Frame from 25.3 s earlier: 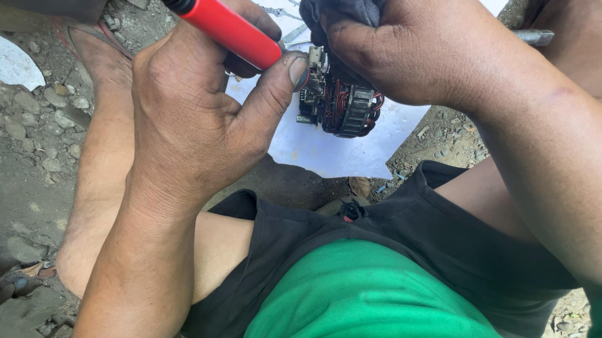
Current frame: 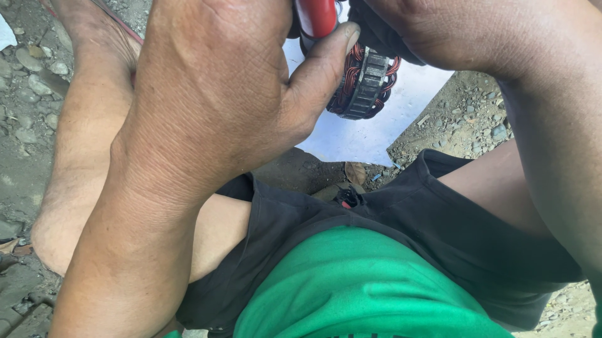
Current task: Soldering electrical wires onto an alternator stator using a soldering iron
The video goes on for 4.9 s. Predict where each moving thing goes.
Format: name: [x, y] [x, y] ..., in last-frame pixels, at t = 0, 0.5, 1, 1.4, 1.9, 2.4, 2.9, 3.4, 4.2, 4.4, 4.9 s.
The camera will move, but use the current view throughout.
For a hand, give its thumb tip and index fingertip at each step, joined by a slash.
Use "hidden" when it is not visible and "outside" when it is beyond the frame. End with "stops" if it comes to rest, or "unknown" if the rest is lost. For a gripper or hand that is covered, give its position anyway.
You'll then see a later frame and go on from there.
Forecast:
red-handled soldering iron: [317, 19] [310, 13] outside outside outside outside outside outside outside outside outside
left hand: [344, 34]/[290, 13] [341, 28]/[294, 24] outside outside outside outside outside outside outside outside outside

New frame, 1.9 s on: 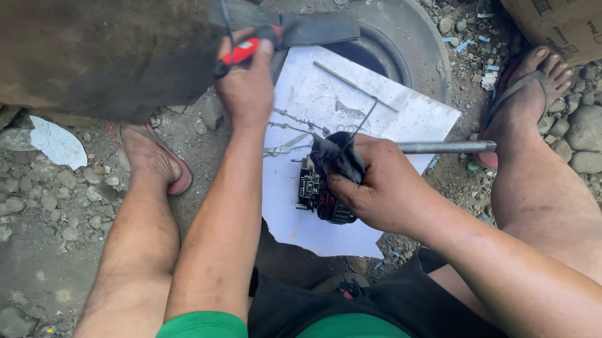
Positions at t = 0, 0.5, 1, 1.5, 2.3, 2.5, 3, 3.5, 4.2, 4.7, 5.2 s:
red-handled soldering iron: [252, 45] [244, 53] [250, 53] [273, 72] [269, 65] [273, 70] [251, 64] [237, 55] [238, 53] [253, 66] [272, 83]
dark cloth wrapped around a solder stick: [339, 155] [336, 156] [334, 155] [334, 152] [335, 149] [335, 150] [335, 148] stops
left hand: [260, 41]/[250, 34] [251, 46]/[240, 43] [252, 49]/[241, 45] [284, 76]/[284, 60] [275, 70]/[269, 56] [279, 70]/[272, 58] [265, 61]/[255, 55] [245, 44]/[239, 48] [238, 39]/[240, 53] [259, 63]/[246, 58] [277, 86]/[271, 71]
right hand: [336, 179]/[353, 185] [336, 181]/[350, 187] [334, 182]/[341, 182] [334, 179]/[346, 179] [334, 177]/[342, 176] [334, 177]/[345, 178] [334, 176]/[344, 177] [332, 175]/[342, 179] [328, 172]/[340, 175] stops

